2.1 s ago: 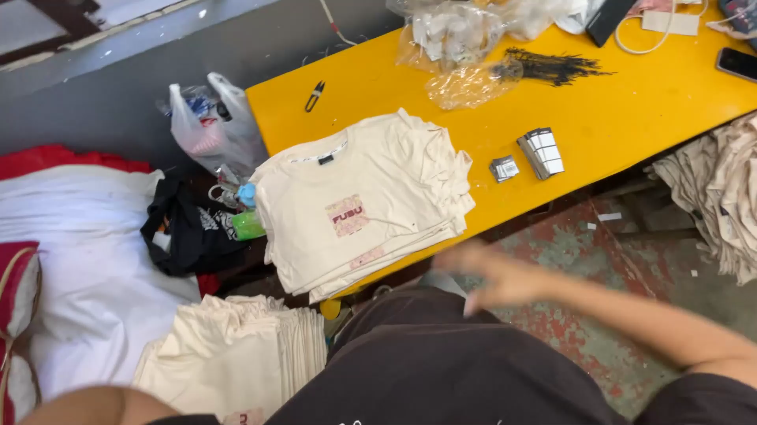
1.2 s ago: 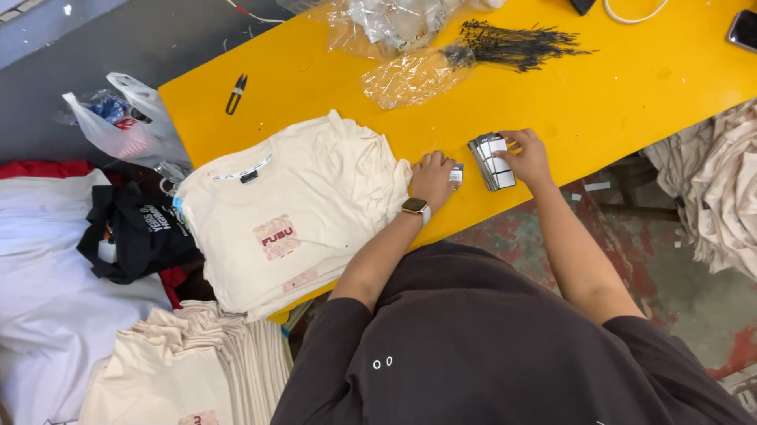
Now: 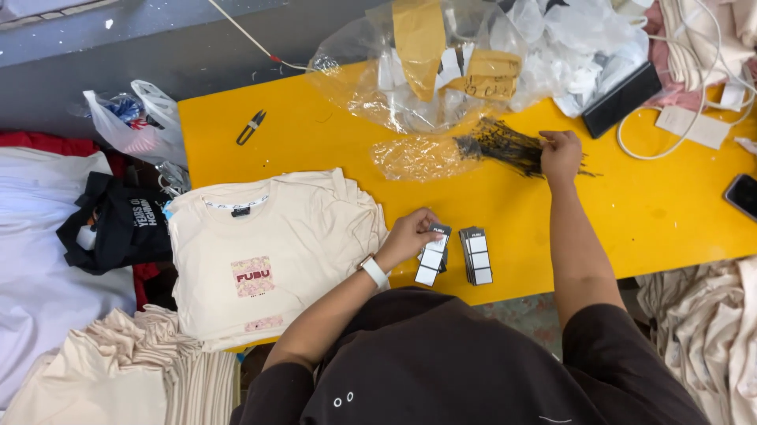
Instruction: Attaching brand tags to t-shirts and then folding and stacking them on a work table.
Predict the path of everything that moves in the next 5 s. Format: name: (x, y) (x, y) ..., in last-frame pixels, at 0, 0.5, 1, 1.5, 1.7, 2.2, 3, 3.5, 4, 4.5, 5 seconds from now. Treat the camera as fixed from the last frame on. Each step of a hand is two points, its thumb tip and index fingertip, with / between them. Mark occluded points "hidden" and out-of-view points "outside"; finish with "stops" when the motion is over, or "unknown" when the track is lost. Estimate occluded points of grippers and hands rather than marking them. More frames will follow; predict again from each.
long black-and-white FUBU hang tag: (432, 256) (429, 257) (425, 273) (437, 262) (381, 295) (295, 319) (210, 305) (225, 273) (246, 257) stops
thin black tag string: (542, 142) (544, 125) (561, 123) (447, 228) (418, 271) (302, 248) (192, 290) (213, 272) (231, 230) (238, 211) (239, 210)
left hand: (441, 236)/(437, 223) (436, 247)/(434, 230) (430, 260)/(425, 244) (442, 261)/(441, 256) (398, 287)/(397, 278) (297, 306)/(292, 294) (204, 289)/(193, 280) (210, 276)/(210, 278) (234, 261)/(231, 251) (232, 218)/(231, 215) (236, 217)/(237, 214)
right hand: (542, 140)/(541, 134) (545, 124)/(547, 121) (570, 124)/(566, 115) (460, 226)/(449, 220) (430, 272)/(423, 267) (320, 243)/(317, 242) (203, 283)/(200, 287) (234, 271)/(225, 259) (239, 214)/(243, 210) (247, 210)/(239, 198) (247, 216)/(231, 199)

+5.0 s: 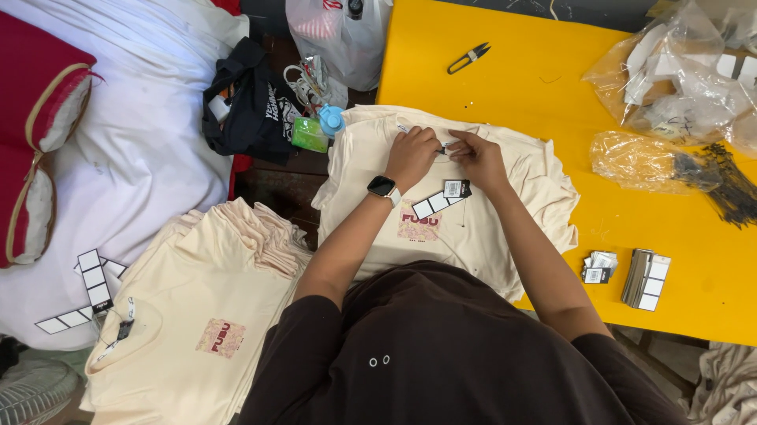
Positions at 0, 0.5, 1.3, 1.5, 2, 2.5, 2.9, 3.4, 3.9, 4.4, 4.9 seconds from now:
cream FUBU t-shirt: (435, 195) (435, 195) (435, 195) (435, 195) (435, 195) (435, 195) (435, 195) (435, 195) (435, 195) (440, 203) (469, 215)
long black-and-white FUBU hang tag: (435, 203) (453, 178) (459, 176) (450, 174) (432, 191) (428, 191) (426, 192) (425, 192) (432, 188) (436, 193) (456, 214)
small barcode tag: (453, 188) (447, 176) (451, 176) (443, 176) (438, 175) (434, 176) (432, 175) (432, 177) (441, 174) (442, 179) (473, 202)
thin black tag string: (452, 148) (451, 148) (433, 140) (423, 138) (432, 148) (430, 148) (429, 149) (424, 151) (423, 159) (421, 160) (460, 186)
left hand: (435, 153)/(437, 151) (450, 202)/(462, 202) (476, 199)/(471, 206) (479, 201)/(477, 203) (426, 151)/(427, 146) (424, 151)/(425, 147) (423, 152)/(424, 151) (422, 154)/(421, 154) (362, 186)/(361, 183) (304, 238)/(306, 237) (374, 284)/(361, 282)
right hand: (451, 157)/(447, 132) (449, 156)/(447, 138) (432, 142)/(432, 135) (429, 139)/(423, 136) (434, 144)/(434, 144) (432, 144)/(435, 147) (430, 148)/(431, 150) (420, 148)/(423, 146) (554, 206)/(561, 216) (573, 279)/(582, 285) (572, 285)/(580, 292)

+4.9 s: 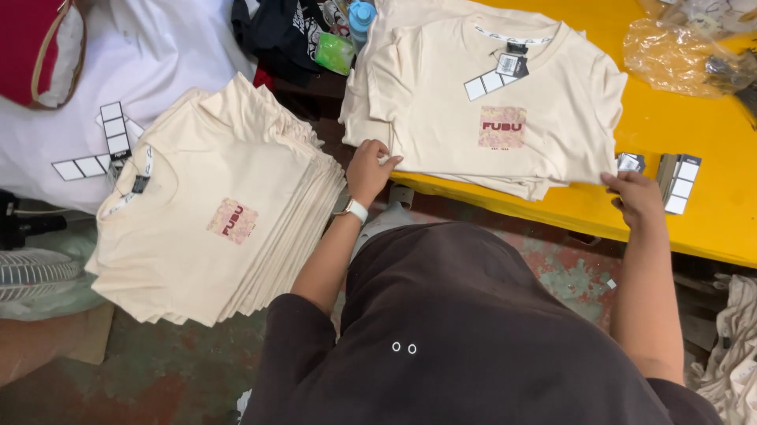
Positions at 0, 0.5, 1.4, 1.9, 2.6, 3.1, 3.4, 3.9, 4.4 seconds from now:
cream FUBU t-shirt: (499, 106) (534, 159) (394, 291) (370, 262) (360, 331) (235, 273) (66, 223) (212, 202) (247, 202)
long black-and-white FUBU hang tag: (491, 81) (516, 133) hidden hidden hidden (341, 293) (266, 235) (134, 134) (134, 134)
small barcode tag: (510, 65) hidden hidden hidden hidden hidden hidden (152, 162) (152, 162)
left hand: (401, 157)/(387, 156) (378, 176)/(368, 179) (313, 363)/(312, 363) outside outside outside outside (206, 320)/(199, 312) (187, 227)/(156, 223)
right hand: (602, 176)/(610, 182) (741, 135)/(746, 138) (510, 269)/(492, 262) (557, 157)/(529, 157) (479, 261)/(463, 259) (287, 98)/(265, 99) (206, 63)/(193, 78) (285, 169)/(275, 168) (211, 173)/(184, 159)

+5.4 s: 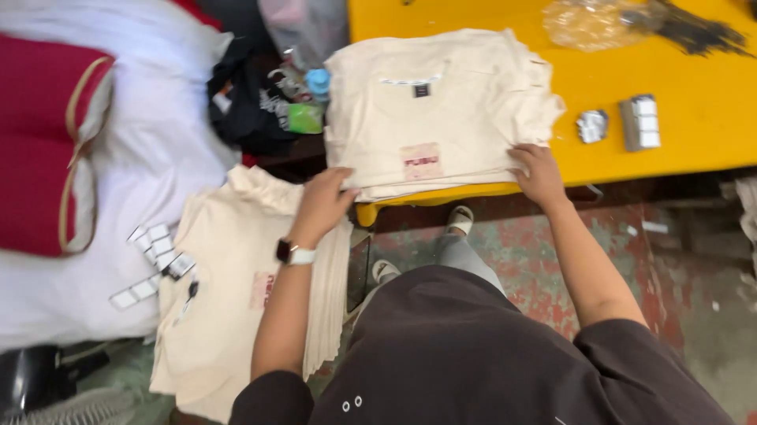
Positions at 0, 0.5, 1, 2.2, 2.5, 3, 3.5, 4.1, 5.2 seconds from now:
long black-and-white FUBU hang tag: (646, 123) (646, 123) (652, 119) (612, 52) (584, 56) (588, 71) (554, 84) (501, 88) (380, 124)
small barcode tag: (593, 125) (603, 128) (571, 138) (641, 4) hidden hidden hidden hidden hidden
thin black tag string: hidden hidden hidden (672, 13) (709, 6) outside outside (513, 58) (429, 118)
left hand: (357, 194)/(353, 173) (535, 183)/(532, 174) (565, 139)/(559, 141) (628, 30)/(631, 7) (599, 34)/(595, 12) (602, 45)/(598, 26) (561, 63)/(554, 48) (504, 72)/(498, 55) (428, 130)/(426, 125)
right hand: (511, 172)/(509, 153) (587, 146)/(612, 135) (654, 101)/(668, 79) (678, 4)/(683, 8) outside outside outside (516, 60)/(516, 61) (425, 121)/(420, 122)

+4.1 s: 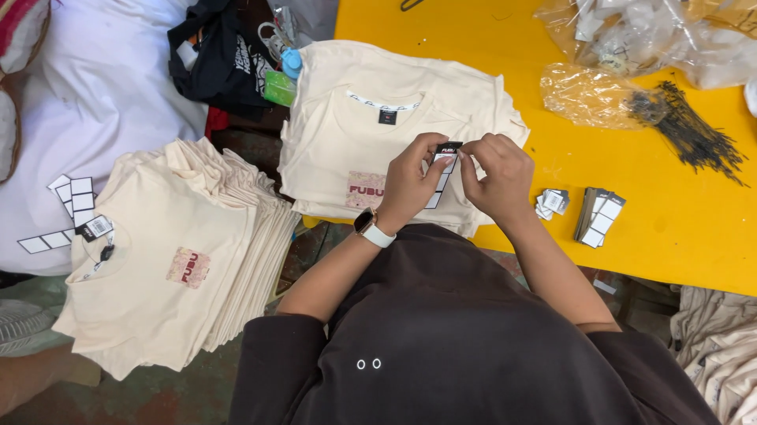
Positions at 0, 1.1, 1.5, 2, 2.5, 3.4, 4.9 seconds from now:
long black-and-white FUBU hang tag: (440, 175) (331, 146) (368, 161) (368, 161) (368, 161) (368, 161) (366, 152)
thin black tag string: (460, 150) (392, 158) (412, 108) (409, 115) (407, 114) (402, 111) (376, 114)
left hand: (447, 159)/(445, 141) (378, 170)/(377, 164) (381, 140)/(382, 119) (389, 112)/(386, 116) (386, 112)/(385, 113) (383, 114)/(384, 113) (366, 114)/(368, 112)
right hand: (462, 153)/(462, 154) (383, 155)/(378, 153) (412, 100)/(412, 96) (404, 115)/(407, 103) (404, 114)/(408, 104) (400, 120)/(401, 105) (365, 106)/(370, 108)

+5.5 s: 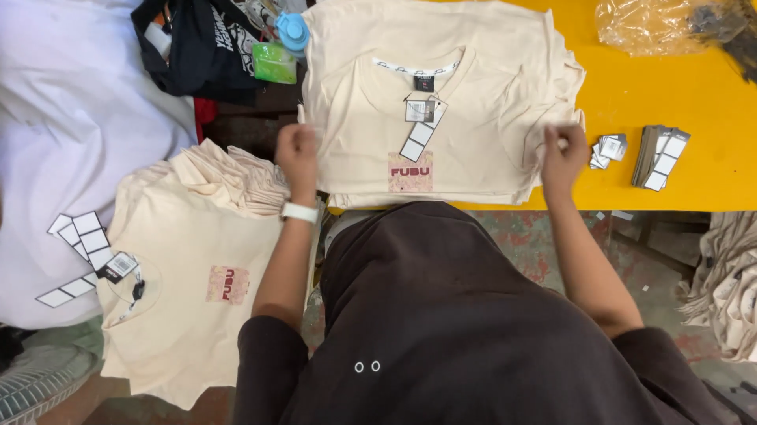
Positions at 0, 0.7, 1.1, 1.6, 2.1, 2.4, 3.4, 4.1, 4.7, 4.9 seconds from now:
cream FUBU t-shirt: (428, 132) (469, 124) (471, 117) (500, 189) (418, 278) (398, 291) (397, 285) (408, 304) (328, 236) (396, 291)
long black-and-white FUBU hang tag: (421, 133) (463, 124) (466, 130) (459, 248) hidden hidden (429, 304) (417, 312) (406, 318) (402, 320)
small barcode tag: (418, 111) (457, 113) (461, 117) hidden hidden hidden hidden hidden hidden hidden
thin black tag string: (431, 99) (467, 88) (457, 89) hidden hidden hidden hidden hidden hidden hidden
left hand: (310, 125)/(308, 126) (328, 205)/(328, 202) (385, 207)/(383, 214) (321, 358)/(280, 344) (331, 412)/(301, 414) outside (350, 397)/(349, 387) outside outside (358, 392)/(348, 382)
right hand: (541, 124)/(546, 131) (620, 152)/(634, 158) (604, 137)/(617, 146) outside/(741, 50) (540, 210)/(528, 184) (528, 247)/(517, 208) (462, 231)/(451, 223) (476, 225)/(474, 202) (454, 226)/(437, 229) (477, 257)/(460, 255)

